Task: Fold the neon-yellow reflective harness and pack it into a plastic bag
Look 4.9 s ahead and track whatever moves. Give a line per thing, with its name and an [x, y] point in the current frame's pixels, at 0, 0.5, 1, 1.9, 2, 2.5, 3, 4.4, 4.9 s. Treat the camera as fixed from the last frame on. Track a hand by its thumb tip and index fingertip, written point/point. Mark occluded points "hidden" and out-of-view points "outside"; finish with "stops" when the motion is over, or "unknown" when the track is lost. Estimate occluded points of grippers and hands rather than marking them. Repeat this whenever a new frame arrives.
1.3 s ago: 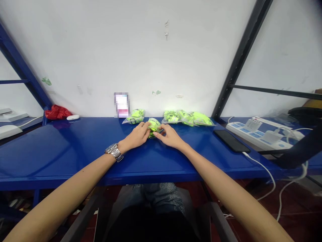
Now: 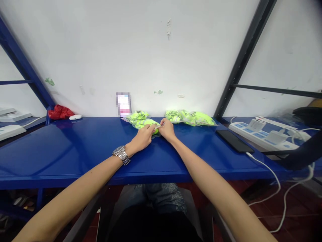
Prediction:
clear plastic bag with neon-yellow harness: [149, 126] [149, 128] [147, 126] [147, 127] [148, 127] [149, 128] [156, 128] [160, 138] [164, 124]
left hand: [153, 131]/[154, 134] [149, 130]/[148, 133] [148, 132]/[152, 134] [147, 135]/[150, 138] [148, 135]/[150, 138] [145, 137]/[147, 137] [151, 122]/[150, 125] [157, 115]/[154, 118] [160, 114]/[156, 112]
right hand: [159, 128]/[161, 126] [154, 128]/[154, 127] [154, 124]/[153, 124] [160, 133]/[155, 133] [159, 133]/[155, 134] [160, 137]/[157, 133] [168, 124]/[164, 116] [159, 127]/[174, 128] [164, 120]/[167, 112]

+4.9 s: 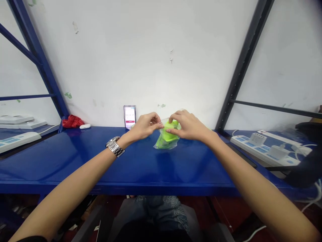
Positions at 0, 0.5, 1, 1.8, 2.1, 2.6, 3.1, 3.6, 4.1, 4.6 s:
clear plastic bag with neon-yellow harness: [167, 136] [166, 139] [166, 139] [165, 142] [165, 142] [166, 142] [165, 144] [164, 144] [162, 145] [162, 142]
left hand: [163, 127]/[160, 125] [161, 129]/[160, 125] [162, 130]/[159, 129] [157, 126]/[157, 128] [158, 127]/[157, 130] [161, 129]/[159, 130] [169, 136]/[165, 126] [170, 138]/[165, 131] [165, 135]/[159, 133] [165, 134]/[160, 128]
right hand: [167, 132]/[170, 124] [164, 131]/[165, 131] [167, 131]/[158, 130] [164, 127]/[165, 129] [163, 128]/[165, 131] [166, 130]/[165, 127] [167, 142]/[170, 138] [167, 141]/[170, 141] [163, 139]/[165, 141] [174, 133]/[174, 133]

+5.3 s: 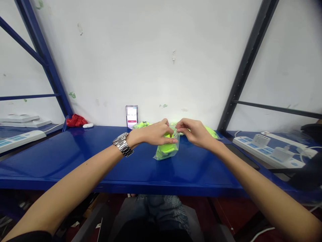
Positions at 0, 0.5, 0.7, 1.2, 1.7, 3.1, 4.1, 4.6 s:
left hand: [179, 143]/[167, 143] [173, 134]/[174, 128] [173, 130]/[171, 132] [176, 133]/[173, 132] [177, 132]/[172, 136] [177, 133]/[173, 134] [176, 132]/[172, 134] [174, 132]/[172, 135]

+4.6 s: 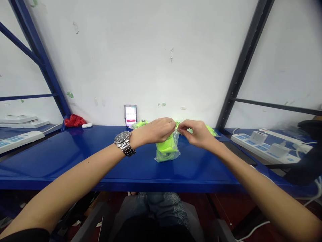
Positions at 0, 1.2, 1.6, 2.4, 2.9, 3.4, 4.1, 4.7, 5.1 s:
clear plastic bag with neon-yellow harness: [167, 145] [168, 144] [169, 141] [165, 139] [166, 138] [167, 138] [166, 138] [166, 142] [164, 145]
left hand: [173, 130]/[171, 133] [167, 130]/[164, 132] [163, 127]/[161, 130] [156, 132]/[160, 132] [156, 133]/[155, 137] [155, 133]/[155, 135] [162, 134]/[161, 137] [153, 141]/[161, 145] [153, 153]/[157, 155]
right hand: [180, 130]/[179, 132] [182, 127]/[177, 129] [176, 124]/[173, 121] [171, 132]/[170, 134] [175, 132]/[173, 133] [176, 131]/[173, 132] [172, 133]/[169, 133] [170, 138]/[169, 142] [173, 148]/[170, 153]

